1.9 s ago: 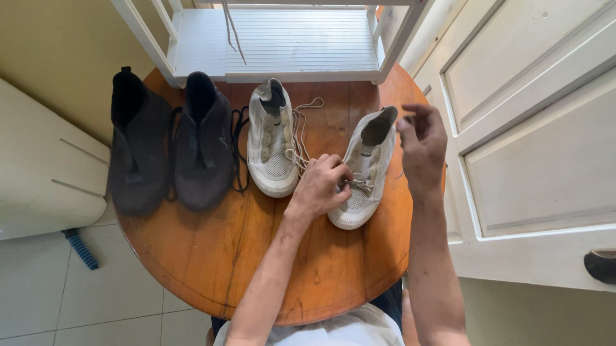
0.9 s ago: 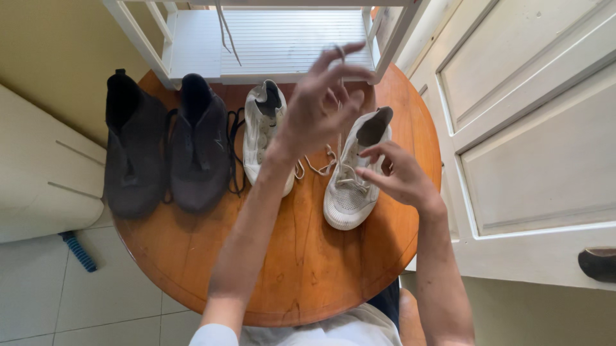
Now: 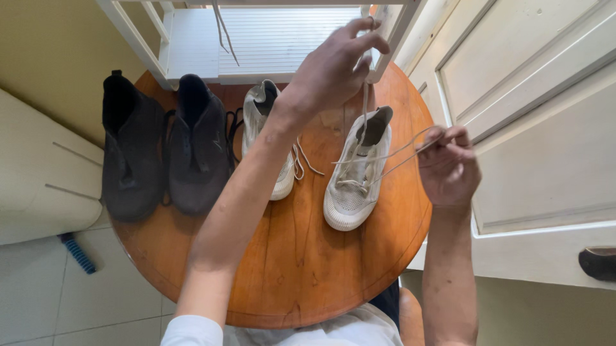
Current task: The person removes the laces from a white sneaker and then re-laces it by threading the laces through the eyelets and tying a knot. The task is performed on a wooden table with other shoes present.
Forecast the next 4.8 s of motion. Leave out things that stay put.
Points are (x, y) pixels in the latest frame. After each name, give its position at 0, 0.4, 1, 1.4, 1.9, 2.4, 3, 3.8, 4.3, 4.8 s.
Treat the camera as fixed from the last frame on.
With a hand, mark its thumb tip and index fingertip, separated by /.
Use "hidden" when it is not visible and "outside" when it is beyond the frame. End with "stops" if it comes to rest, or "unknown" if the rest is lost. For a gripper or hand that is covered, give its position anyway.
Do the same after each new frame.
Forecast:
white shoelace: (364, 165) (361, 178) (365, 175) (364, 177) (362, 179) (363, 179) (362, 179) (368, 178) (364, 178) (362, 178)
left hand: (371, 57)/(386, 47) (400, 46)/(414, 34) (347, 184)/(344, 171) (341, 188)/(340, 180) (341, 186)/(338, 179) (340, 189)/(337, 180) (336, 182)/(331, 180) (352, 185)/(359, 177) (348, 186)/(349, 180) (347, 183)/(346, 178)
right hand: (453, 148)/(450, 133) (511, 122)/(503, 100) (379, 158)/(379, 152) (357, 192)/(355, 179) (362, 196)/(364, 186) (357, 197)/(360, 185) (354, 195)/(368, 184) (368, 186)/(370, 185) (365, 189)/(369, 186) (367, 188)/(368, 179)

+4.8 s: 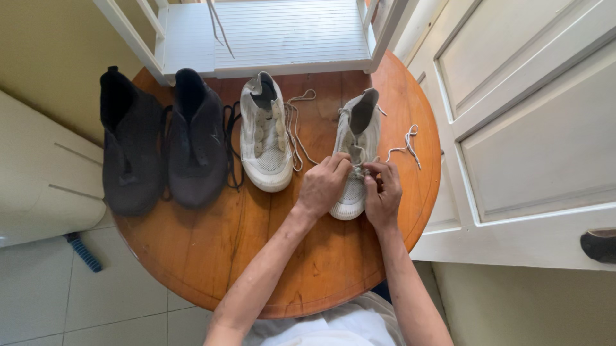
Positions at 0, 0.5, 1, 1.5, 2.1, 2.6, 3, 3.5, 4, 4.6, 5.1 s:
left hand: (347, 170)/(346, 166) (355, 175)/(352, 169) (353, 176)/(350, 167) (352, 174)/(350, 168) (352, 178)/(350, 167) (353, 181)/(352, 171) (353, 179)/(349, 173) (347, 170)/(341, 170) (328, 157)/(330, 166) (349, 170)/(347, 161) (352, 171)/(349, 164)
right hand: (368, 175)/(368, 166) (372, 172)/(375, 171) (360, 180)/(375, 172) (362, 178)/(370, 181) stops

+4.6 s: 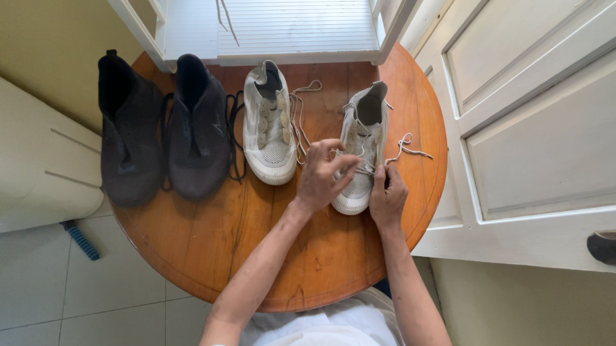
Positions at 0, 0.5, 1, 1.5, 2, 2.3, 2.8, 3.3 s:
white shoelace: (361, 164) (361, 164) (349, 159) (355, 164) (361, 167) (353, 161) (341, 158) (353, 164)
left hand: (354, 166)/(353, 157) (357, 167)/(355, 160) (316, 145)/(317, 143) (350, 158)/(344, 147) (360, 169)/(359, 163) (343, 151)/(340, 147) (297, 139)/(302, 134) (359, 164)/(355, 143)

